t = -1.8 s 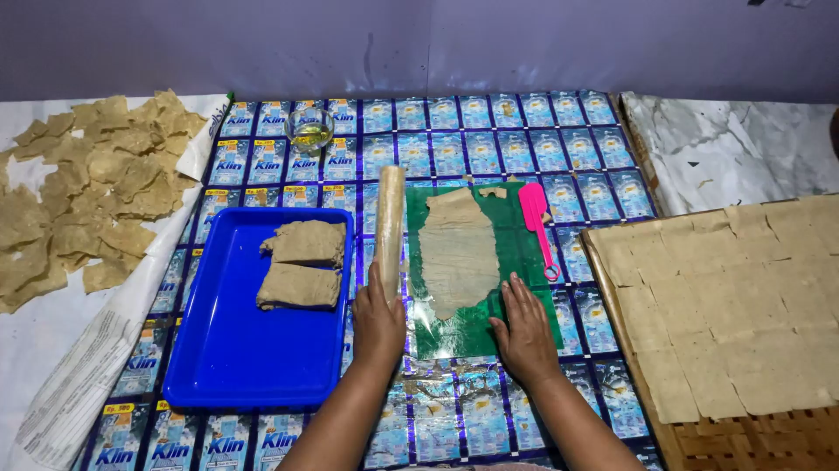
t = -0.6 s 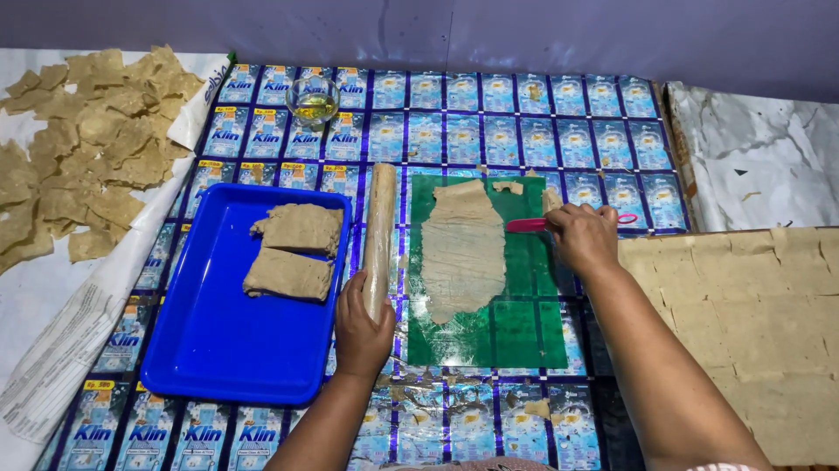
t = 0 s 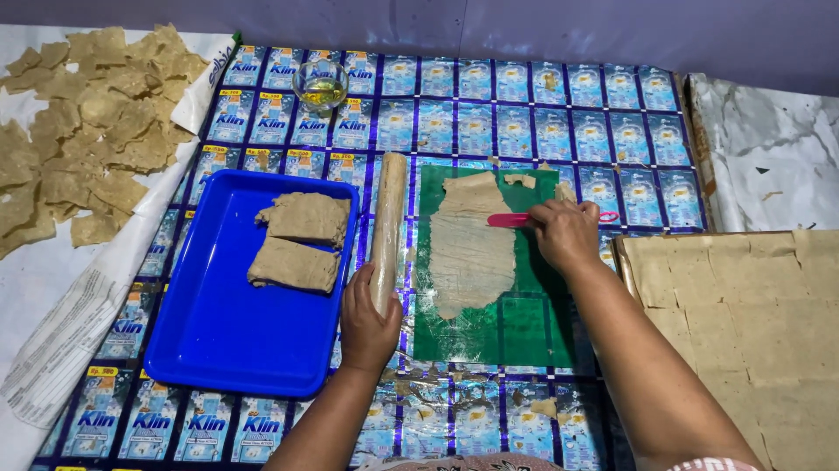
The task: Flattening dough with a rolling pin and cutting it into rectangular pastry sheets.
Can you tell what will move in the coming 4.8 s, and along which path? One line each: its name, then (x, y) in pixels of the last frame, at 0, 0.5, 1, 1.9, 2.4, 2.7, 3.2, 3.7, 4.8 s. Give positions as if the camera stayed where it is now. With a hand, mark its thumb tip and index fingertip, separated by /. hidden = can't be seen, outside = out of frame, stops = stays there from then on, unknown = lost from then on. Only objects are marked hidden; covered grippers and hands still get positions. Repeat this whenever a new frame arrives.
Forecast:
pink plastic spatula: (547, 218) (502, 216) (546, 241) (545, 295) (496, 292) (493, 294) (504, 364) (500, 341) (501, 296)
right hand: (536, 226)/(534, 226) (494, 224)/(488, 221) (539, 246)/(533, 239) (537, 298)/(532, 297) (491, 298)/(484, 295) (484, 295)/(484, 289) (502, 347)/(511, 350) (496, 326)/(507, 326) (499, 281)/(508, 282)

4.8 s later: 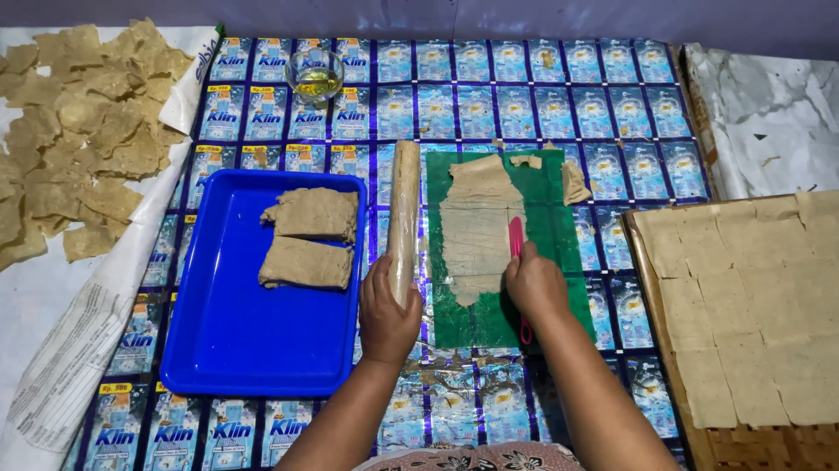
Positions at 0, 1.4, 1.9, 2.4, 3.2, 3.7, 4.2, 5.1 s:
pink plastic spatula: (520, 275) (484, 304) (481, 248) (571, 330) (551, 162) (571, 194) (539, 340) (498, 328)
right hand: (514, 261)/(522, 261) (479, 287)/(487, 290) (476, 233)/(483, 237) (558, 332)/(555, 300) (539, 167)/(537, 169) (571, 192)/(572, 203) (530, 332)/(523, 337) (491, 338)/(479, 303)

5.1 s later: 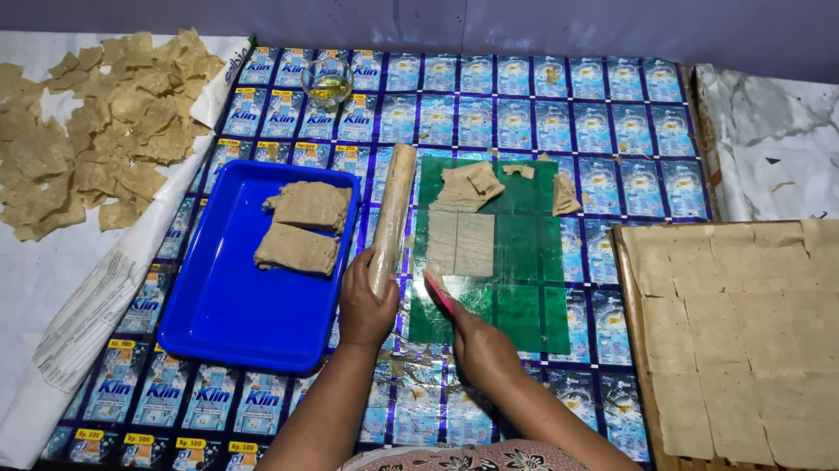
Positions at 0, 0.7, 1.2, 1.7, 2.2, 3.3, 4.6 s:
pink plastic spatula: (461, 319) (526, 241) (499, 256) (555, 271) (579, 266) (579, 266) (570, 261)
rectangular cut dough piece: (475, 245) (475, 245) (474, 260) (458, 265) (525, 291) outside outside
left hand: (389, 280)/(372, 250) (415, 278)/(415, 251) (424, 224)/(455, 236) (421, 238)/(446, 252) (476, 246)/(501, 267) (543, 300)/(544, 277) (520, 291)/(522, 262)
right hand: (459, 331)/(451, 296) (523, 242)/(527, 249) (503, 269)/(498, 260) (538, 292)/(548, 270) (597, 286)/(551, 285) outside (597, 302)/(598, 285)

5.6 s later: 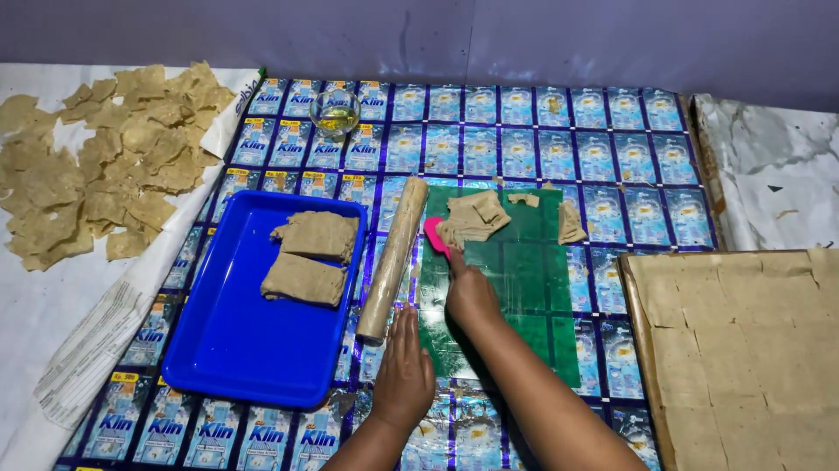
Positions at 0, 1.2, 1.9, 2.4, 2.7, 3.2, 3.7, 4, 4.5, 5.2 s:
wooden rolling pin: (393, 260) (393, 260) (393, 260) (393, 260) (393, 260) (393, 260) (393, 260) (393, 260) (385, 251) (469, 217)
pink plastic spatula: (451, 258) (570, 241) (488, 215) (580, 242) (575, 218) stops
large ragged dough sheet: (473, 218) (471, 218) (469, 203) (481, 210) (476, 210) (477, 214) (475, 224) (475, 218) (470, 224) (469, 236)
left hand: (423, 352)/(411, 313) (448, 238)/(434, 213) (478, 222)/(467, 201) (485, 221)/(477, 185) (477, 218)/(455, 169) (475, 223)/(478, 187) (453, 242)/(465, 226) (460, 247)/(464, 221) (388, 273)/(372, 228) (460, 216)/(442, 209)
right hand: (453, 277)/(452, 253) (559, 276)/(560, 252) (485, 273)/(485, 239) (572, 289)/(585, 268) (533, 248)/(530, 229) (489, 220)/(479, 196) (473, 248)/(458, 229) (463, 256)/(462, 231) (503, 266)/(497, 263) (505, 196)/(518, 216)

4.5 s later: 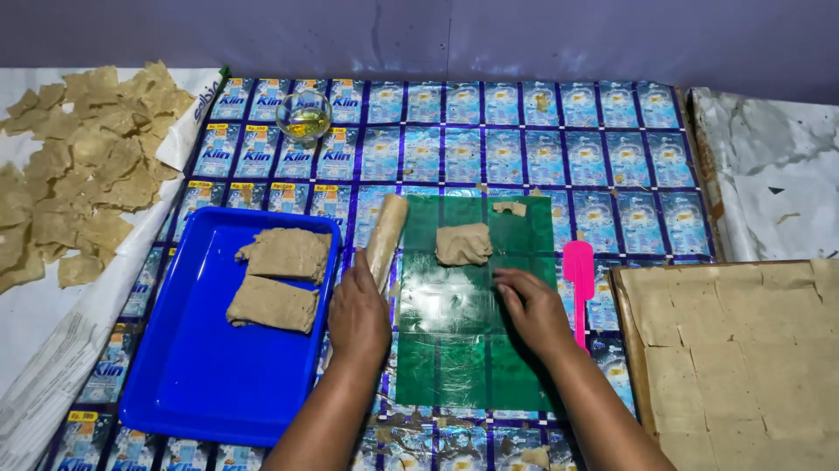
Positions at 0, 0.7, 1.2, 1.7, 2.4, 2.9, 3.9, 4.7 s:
wooden rolling pin: (371, 277) (462, 239) (464, 239) (459, 265) (457, 243) (455, 279) (451, 267) (454, 287)
large ragged dough sheet: (463, 245) (462, 257) (460, 254) (458, 252) (457, 258) (454, 250) (451, 252) (455, 264)
left hand: (376, 299)/(357, 253) (451, 239)/(431, 229) (439, 218)/(422, 226) (431, 245)/(417, 250) (420, 195)/(409, 164) (422, 274)/(413, 240) (417, 248)/(413, 220) (423, 285)/(412, 251)
right hand: (499, 291)/(493, 286) (500, 212)/(515, 231) (500, 215)/(511, 237) (493, 242)/(500, 249) (482, 193)/(498, 165) (480, 280)/(506, 237) (475, 244)/(498, 215) (475, 285)/(508, 246)

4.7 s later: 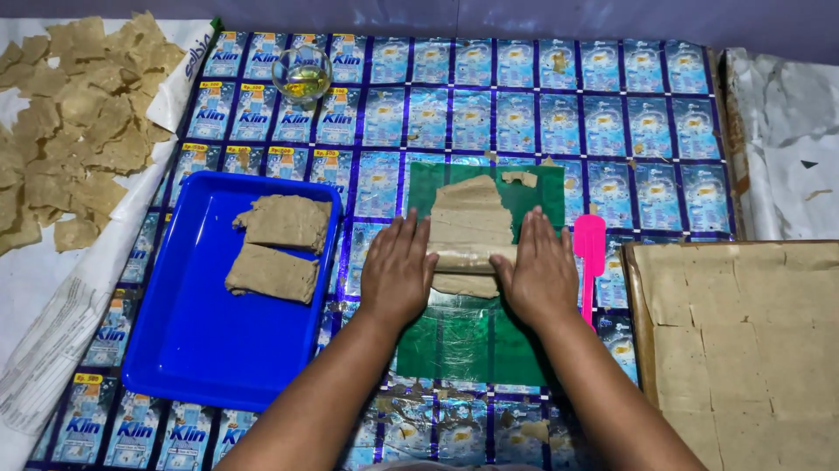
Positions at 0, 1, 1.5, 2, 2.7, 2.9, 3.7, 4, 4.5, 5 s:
wooden rolling pin: (468, 258) (466, 266) (469, 283) (465, 270) (469, 285) (471, 311) (474, 308) (467, 267) (458, 225) (454, 269)
large ragged dough sheet: (471, 234) (470, 235) (472, 232) (469, 238) (473, 242) (475, 248) (474, 251) (471, 245) (458, 258) (458, 244)
left hand: (437, 255)/(426, 219) (430, 268)/(427, 234) (427, 297)/(429, 259) (434, 248)/(423, 218) (437, 288)/(428, 249) (437, 341)/(429, 295) (439, 342)/(427, 293) (438, 253)/(425, 214) (421, 156)/(404, 124) (421, 258)/(415, 223)
right hand: (491, 257)/(528, 216) (499, 270)/(523, 227) (512, 305)/(514, 257) (499, 247)/(517, 215) (505, 278)/(534, 241) (509, 336)/(541, 295) (504, 333)/(542, 292) (504, 244)/(532, 215) (494, 146)/(523, 114) (489, 249)/(507, 214)

